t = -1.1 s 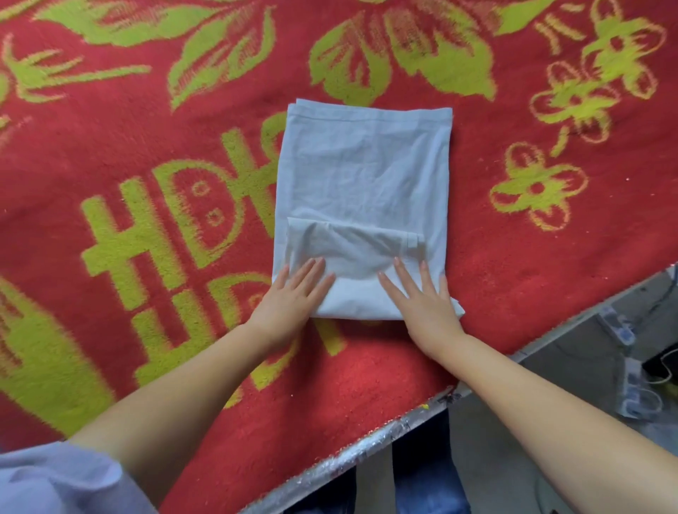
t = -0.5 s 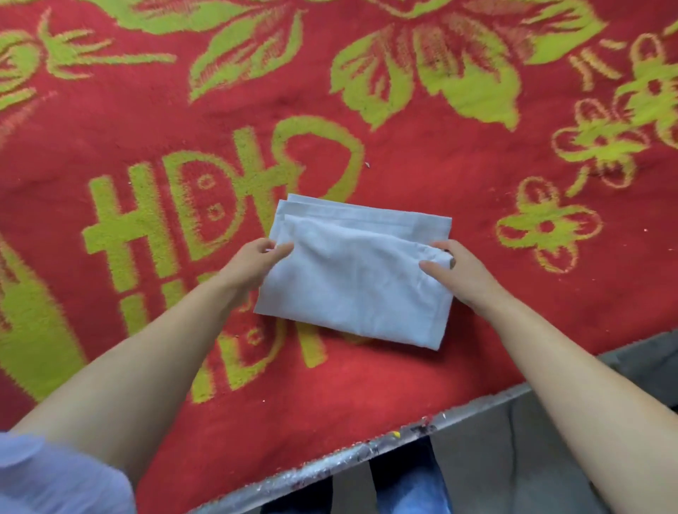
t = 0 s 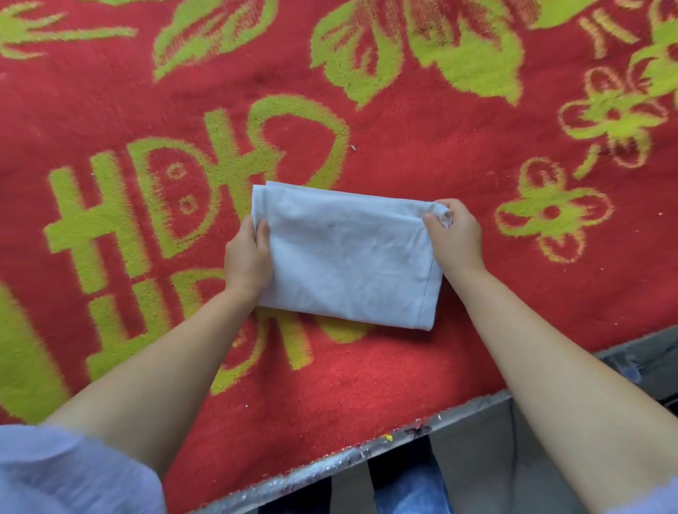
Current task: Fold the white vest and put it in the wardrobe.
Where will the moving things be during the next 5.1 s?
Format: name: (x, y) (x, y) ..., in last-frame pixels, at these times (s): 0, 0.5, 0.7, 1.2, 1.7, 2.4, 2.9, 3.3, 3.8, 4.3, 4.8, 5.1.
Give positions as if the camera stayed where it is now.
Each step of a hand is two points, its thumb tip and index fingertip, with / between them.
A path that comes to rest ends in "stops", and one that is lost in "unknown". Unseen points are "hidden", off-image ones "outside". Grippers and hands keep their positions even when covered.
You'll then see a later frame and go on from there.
white vest: (347, 255) (346, 254) (344, 254) (343, 255) (338, 153) hidden hidden hidden hidden outside outside outside
left hand: (260, 221)/(260, 240) (347, 251)/(347, 216) (312, 228)/(300, 193) (301, 307)/(322, 275) (261, 158)/(319, 128) unknown
right hand: (431, 214)/(428, 209) (351, 250)/(354, 210) (380, 234)/(392, 197) (367, 299)/(346, 253) (401, 165)/(362, 135) unknown

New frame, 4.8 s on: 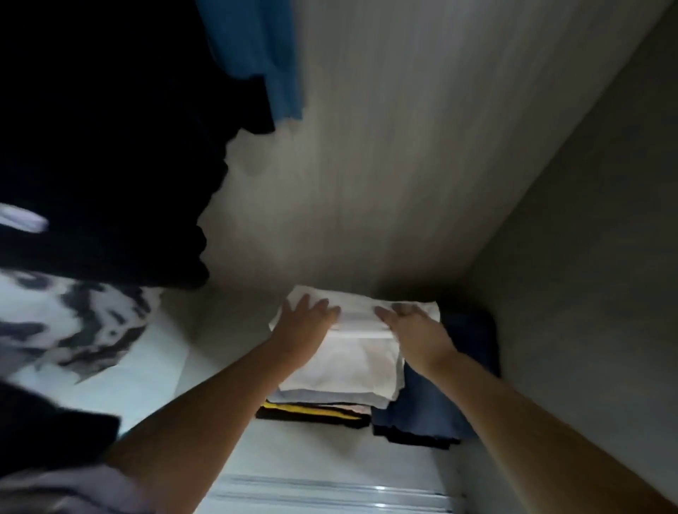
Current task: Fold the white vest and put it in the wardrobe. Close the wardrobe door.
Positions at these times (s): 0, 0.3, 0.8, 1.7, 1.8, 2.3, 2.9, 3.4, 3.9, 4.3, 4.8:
white vest: (356, 316) (351, 347) (351, 352) (351, 352) (351, 352) (351, 352) (351, 352) (351, 352) hidden hidden hidden
left hand: (310, 320)/(335, 306) (294, 385)/(328, 353) (334, 341)/(339, 321) unknown
right hand: (401, 328)/(375, 302) (360, 393)/(358, 357) (393, 329)/(396, 327) unknown

